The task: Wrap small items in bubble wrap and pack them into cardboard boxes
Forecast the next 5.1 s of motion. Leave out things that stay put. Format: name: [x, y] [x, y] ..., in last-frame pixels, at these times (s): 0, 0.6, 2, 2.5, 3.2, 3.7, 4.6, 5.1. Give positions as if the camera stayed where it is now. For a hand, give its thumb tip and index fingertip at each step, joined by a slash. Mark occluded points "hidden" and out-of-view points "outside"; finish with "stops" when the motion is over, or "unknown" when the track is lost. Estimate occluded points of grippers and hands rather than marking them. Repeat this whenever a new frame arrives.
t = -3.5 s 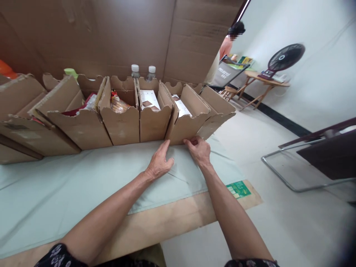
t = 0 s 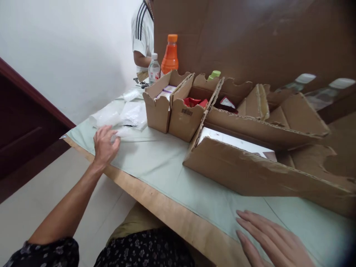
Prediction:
bubble wrap sheet: [123, 134] [204, 202] [204, 205] [202, 205] [183, 219] [163, 191] [162, 179] [161, 176]
left hand: [120, 138]/[121, 133] [183, 184]/[192, 184] [171, 185]/[168, 162] [186, 208]/[190, 187] [159, 169]/[158, 162] [157, 216]/[164, 191] [155, 209]/[158, 196] [153, 188]/[154, 181]

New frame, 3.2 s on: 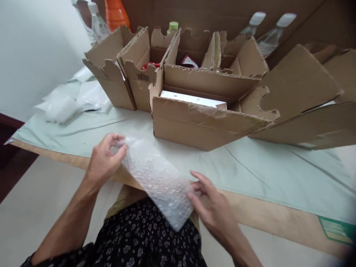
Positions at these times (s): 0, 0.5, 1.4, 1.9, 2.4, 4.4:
bubble wrap sheet: [157, 180] [137, 163] [134, 153] [134, 151] [140, 153] [240, 114]
left hand: [128, 144]/[126, 138] [132, 185]/[134, 163] [131, 180]/[130, 169] [127, 164]/[127, 158] [131, 160]/[135, 154] [154, 144]/[155, 136]
right hand: [188, 189]/[185, 172] [154, 184]/[149, 181] [149, 172]/[142, 174] [150, 168]/[143, 164] [149, 165]/[145, 158] [246, 102]/[243, 100]

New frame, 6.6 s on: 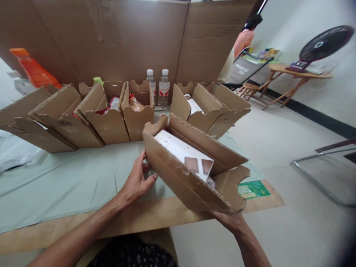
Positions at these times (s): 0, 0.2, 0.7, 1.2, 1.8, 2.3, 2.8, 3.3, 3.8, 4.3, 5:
cardboard box with white and brown carton: [189, 165] [193, 151] [181, 134] [173, 116] [163, 102] stops
cardboard box with red snack bag: [139, 111] [139, 111] [139, 111] [139, 111] [139, 111] [136, 134] [183, 185] [133, 146] [137, 145] stops
left hand: [155, 175]/[146, 151] [171, 173]/[161, 146] [165, 173]/[159, 146] [163, 172]/[158, 146] [153, 166]/[150, 147] [101, 189]/[105, 175] [130, 197]/[127, 169] [111, 174]/[102, 156] [113, 176]/[108, 161] stops
right hand: [201, 202]/[207, 177] [194, 183]/[201, 170] [180, 164]/[188, 159] [170, 146]/[168, 143] [153, 135]/[151, 123] [146, 154]/[142, 154] [203, 222]/[253, 198] [159, 163]/[164, 151] [170, 143]/[166, 144] [172, 136]/[172, 133] [178, 119]/[177, 117]

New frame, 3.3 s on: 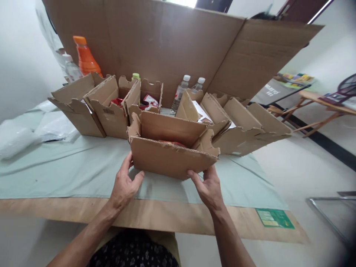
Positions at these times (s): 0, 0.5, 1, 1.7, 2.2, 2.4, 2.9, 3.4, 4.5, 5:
bubble wrap sheet: hidden hidden hidden hidden hidden hidden hidden [5, 134] [1, 128] [41, 165]
left hand: [142, 170]/[134, 150] [140, 171]/[136, 156] [140, 171]/[136, 157] [140, 170]/[136, 158] [141, 170]/[136, 157] [141, 171]/[136, 156] [140, 172]/[133, 156] [81, 160]/[79, 148] outside [64, 174]/[65, 170]
right hand: [190, 170]/[195, 159] [203, 153]/[194, 152] [208, 146]/[205, 143] [213, 130]/[211, 127] [214, 131]/[213, 127] [219, 147]/[218, 137] [198, 173]/[193, 168] [196, 177]/[195, 172] [196, 176]/[195, 173] [203, 180]/[201, 174]

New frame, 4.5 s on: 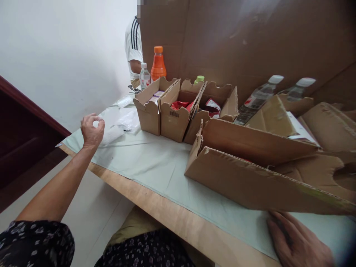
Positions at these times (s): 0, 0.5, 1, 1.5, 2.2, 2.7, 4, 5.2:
bubble wrap sheet: [106, 120] [143, 160] [191, 211] [195, 214] [223, 220] [225, 224] [168, 182] [165, 188]
left hand: [102, 118]/[101, 119] [140, 167]/[141, 164] [200, 249]/[206, 236] [162, 186]/[163, 172] [189, 210]/[195, 206] [180, 215]/[189, 209] [151, 211]/[161, 199] [152, 206]/[159, 202]
right hand: [271, 222]/[265, 215] [293, 237]/[286, 225] [213, 226]/[219, 204] [226, 227]/[218, 206] [206, 223]/[201, 208] outside/[256, 254] [158, 214]/[154, 208] [172, 207]/[165, 200]

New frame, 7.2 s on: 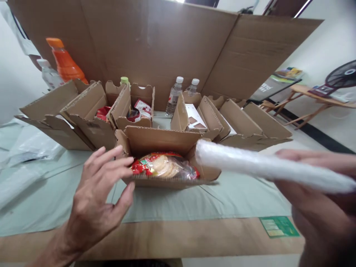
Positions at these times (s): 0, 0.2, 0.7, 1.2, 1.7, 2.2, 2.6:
cardboard box with red snack bag: [166, 159] [165, 165] [166, 160] [163, 157] [150, 190] [158, 173] [141, 161]
bubble wrap sheet: [267, 165] [196, 146] [135, 154] [134, 153] [112, 184] [126, 177] [120, 174]
left hand: [129, 181]/[135, 174] [130, 186]/[137, 183] [131, 181]/[139, 178] [133, 191]/[114, 159] [112, 234]/[99, 206] [140, 227]/[118, 198] [142, 228]/[120, 200]
right hand: [252, 167]/[261, 152] [210, 146]/[207, 145] [142, 154]/[142, 159] [208, 183]/[210, 164] [180, 227]/[187, 192] [189, 190]/[194, 167] [173, 157]/[183, 137]

